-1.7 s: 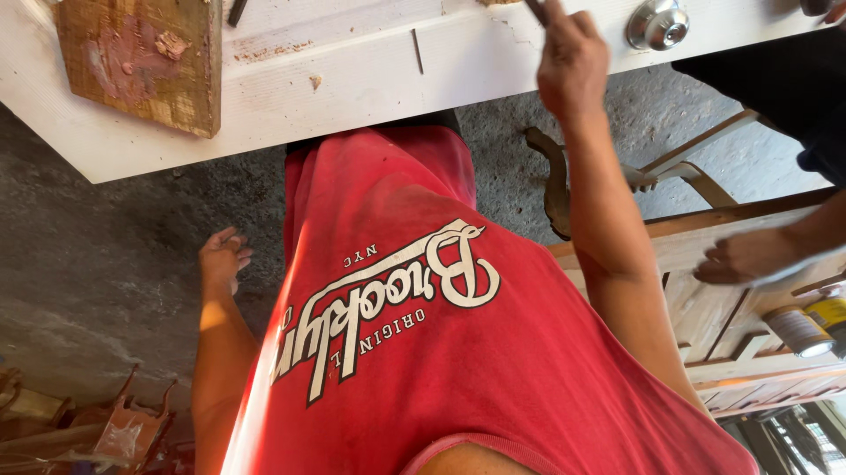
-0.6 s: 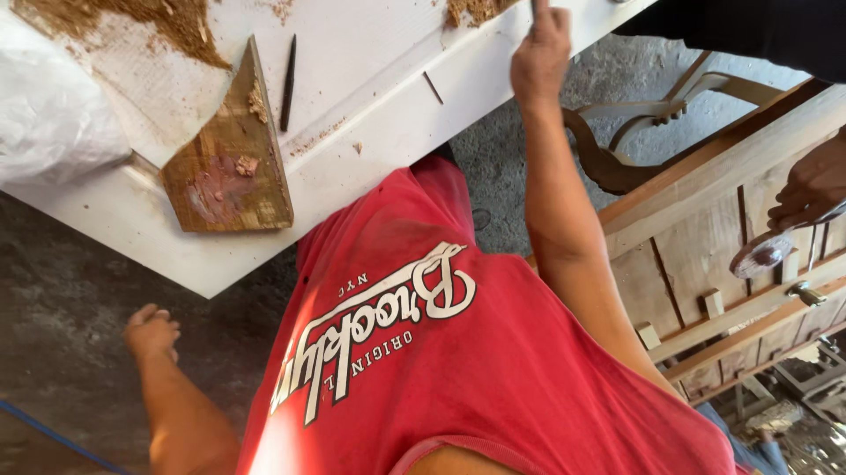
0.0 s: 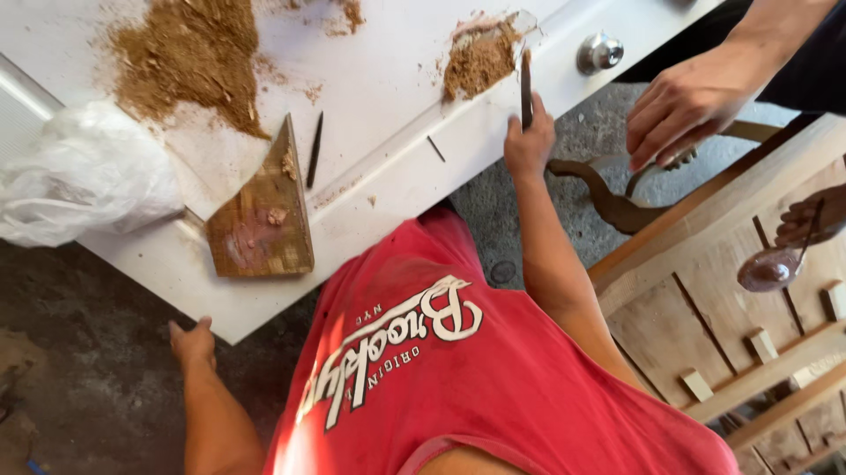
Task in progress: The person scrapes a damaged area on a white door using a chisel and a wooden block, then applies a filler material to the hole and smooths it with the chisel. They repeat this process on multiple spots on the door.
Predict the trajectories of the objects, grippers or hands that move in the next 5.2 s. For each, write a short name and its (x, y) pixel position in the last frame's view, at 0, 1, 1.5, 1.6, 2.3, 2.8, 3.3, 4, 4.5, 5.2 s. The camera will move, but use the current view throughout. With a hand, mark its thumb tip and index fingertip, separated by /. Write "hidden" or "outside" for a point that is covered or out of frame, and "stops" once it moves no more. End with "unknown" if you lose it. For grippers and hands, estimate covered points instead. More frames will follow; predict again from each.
flat metal chisel blade: (526, 90) (474, 150) (472, 162) (470, 171) (470, 203) (498, 240) (518, 265) (507, 179) (498, 99) (504, 99)
white plastic bag: (90, 174) (90, 174) (90, 174) (133, 201) (141, 214) (528, 272) (698, 345) (681, 293) stops
left hand: (210, 315)/(169, 316) (150, 248)/(112, 243) unknown
right hand: (511, 113)/(529, 87) (485, 176)/(480, 153) (485, 189)/(480, 168) (483, 195)/(478, 175) (477, 228)/(478, 209) (493, 262)/(503, 247) (513, 277)/(522, 264) (512, 221)/(514, 205) (497, 124)/(498, 103) (497, 111)/(501, 86)

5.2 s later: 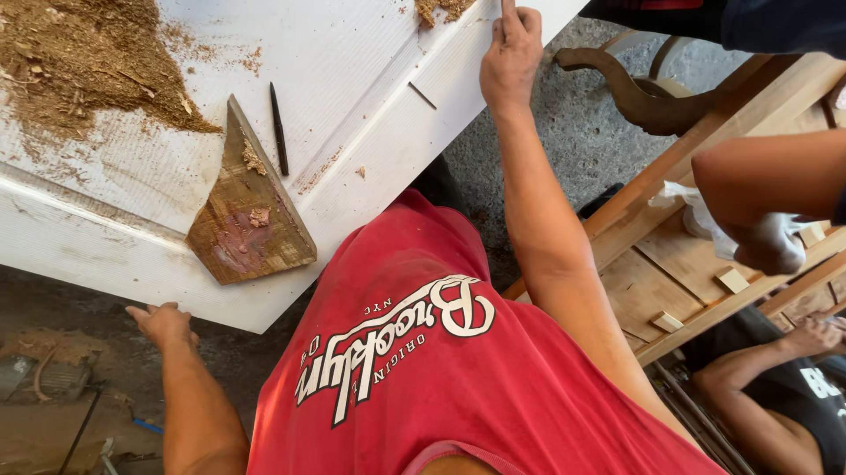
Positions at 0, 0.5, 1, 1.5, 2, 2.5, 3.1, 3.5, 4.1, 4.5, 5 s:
flat metal chisel blade: (506, 5) hidden hidden hidden (485, 29) (468, 52) (465, 44) (463, 38) (462, 32) (472, 27) (503, 8)
left hand: (175, 310)/(121, 306) (170, 305)/(120, 303) (166, 307)/(120, 303) (163, 305)/(117, 300) (158, 308)/(117, 306) (152, 300)/(111, 301) (148, 302)/(111, 305) (149, 296)/(116, 303) (153, 299)/(121, 303) (154, 297)/(121, 302) (159, 312)/(118, 306)
right hand: (499, 24)/outside (492, 15)/outside (501, 18)/(496, 16) (500, 29)/(491, 11) (485, 31)/(480, 32) (483, 64)/(473, 43) (491, 77)/(484, 35) (477, 70)/(483, 27) (475, 53)/(469, 24) (480, 43)/(475, 8) (511, 11)/outside

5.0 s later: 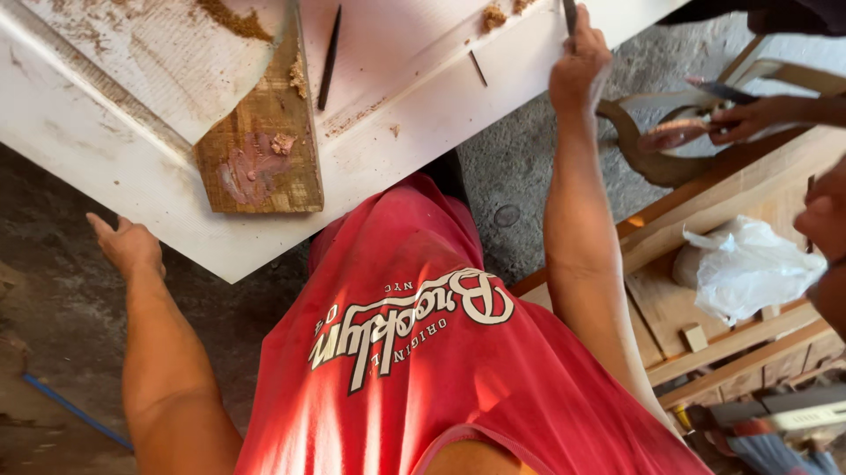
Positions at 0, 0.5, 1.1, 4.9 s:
flat metal chisel blade: (570, 16) (590, 3) (578, 5) (619, 93)
left hand: (126, 233)/(80, 215) (142, 237)/(84, 214) (211, 78)/(201, 48) (343, 170)/(342, 152)
right hand: (576, 21)/outside (596, 6)/outside (569, 17)/outside (632, 109)/(626, 99)

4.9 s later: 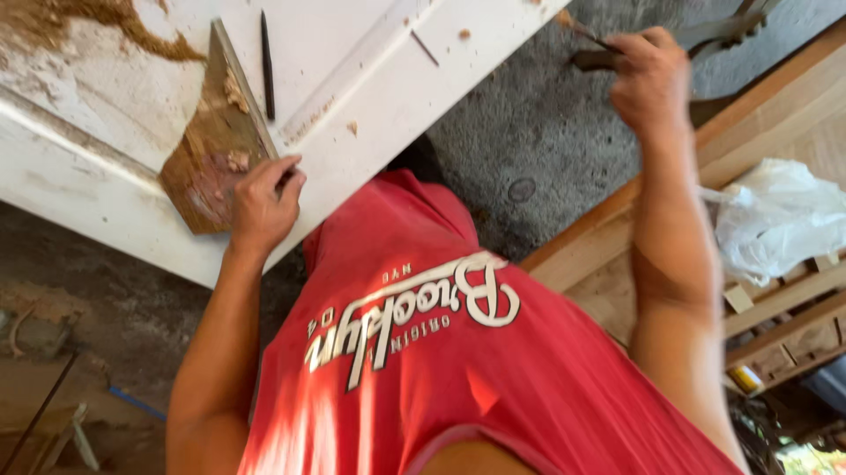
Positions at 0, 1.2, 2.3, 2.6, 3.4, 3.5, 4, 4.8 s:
flat metal chisel blade: (591, 37) hidden hidden hidden hidden hidden outside (255, 108)
angled wooden block with pink filler smear: (218, 152) (218, 152) (218, 152) (218, 152) (218, 152) (218, 152) (218, 152) (229, 167)
left hand: (303, 173)/(298, 155) (417, 105)/(430, 65) (337, 146)/(339, 114) (326, 151)/(327, 120) (366, 145)/(365, 120) (372, 150)/(370, 127) (270, 223)/(237, 245) (234, 185)/(245, 179)
right hand: (609, 52)/(600, 42) outside unknown

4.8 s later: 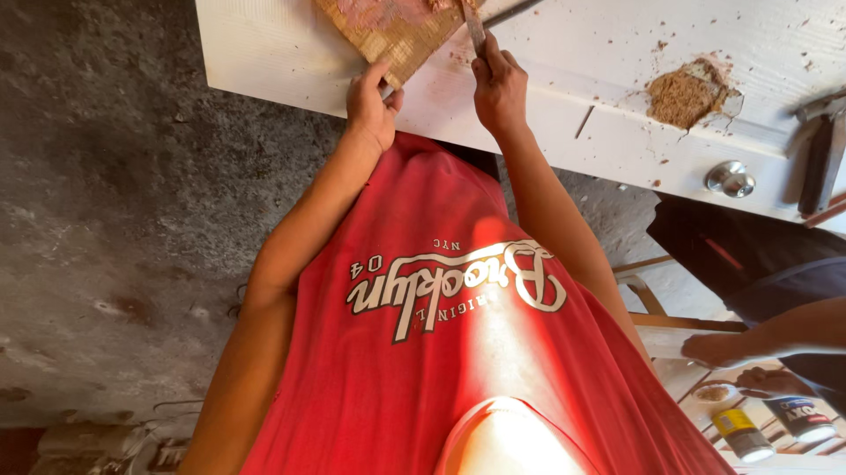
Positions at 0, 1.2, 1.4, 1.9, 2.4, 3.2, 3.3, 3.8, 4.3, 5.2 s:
flat metal chisel blade: (475, 29) (488, 42) (500, 61) (385, 43) (319, 32) (211, 15) (210, 24) outside outside outside
angled wooden block with pink filler smear: (394, 24) (397, 25) (406, 18) (277, 44) (187, 139) (181, 95) (174, 76) (177, 81) (189, 91) (183, 49)
left hand: (383, 39)/(385, 43) (376, 18)/(386, 29) (374, 28)/(387, 31) (300, 99)/(290, 69) (229, 183)/(219, 166) (209, 112)/(207, 105) (206, 112)/(199, 98) (197, 111)/(198, 93) (205, 125)/(201, 104) (215, 128)/(216, 111)
right hand: (472, 47)/(477, 11) (482, 77)/(497, 30) (497, 94)/(510, 54) (432, 76)/(405, 46) unknown

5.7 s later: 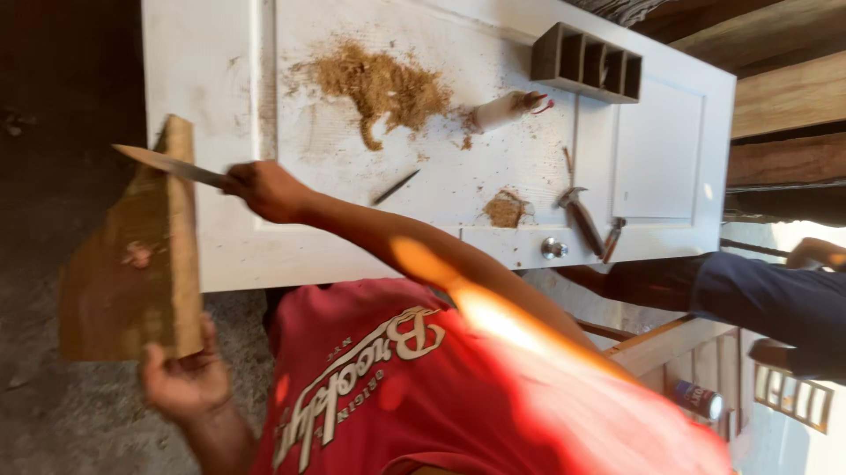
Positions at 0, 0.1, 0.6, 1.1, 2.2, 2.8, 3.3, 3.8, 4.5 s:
flat metal chisel blade: (178, 168) (268, 179) (294, 152) (402, 201) (475, 285) (349, 260) (320, 222) (300, 241) (365, 235)
angled wooden block with pink filler smear: (139, 264) (157, 254) (198, 184) (285, 149) (259, 228) stops
left hand: (151, 345)/(155, 311) (172, 326)/(173, 300) (206, 255)/(204, 230) (256, 213)/(263, 181) (265, 266)/(319, 268) (312, 294)/(341, 299) (189, 269)/(157, 227) (214, 256)/(187, 229) (122, 302)/(99, 281)
right hand: (224, 178)/(226, 183) (279, 181)/(278, 183) (331, 178)/(324, 167) (415, 232)/(413, 213) (468, 307)/(460, 309) (350, 278)/(346, 281) (340, 244)/(330, 232) (319, 259)/(308, 243) (384, 260)/(375, 242)

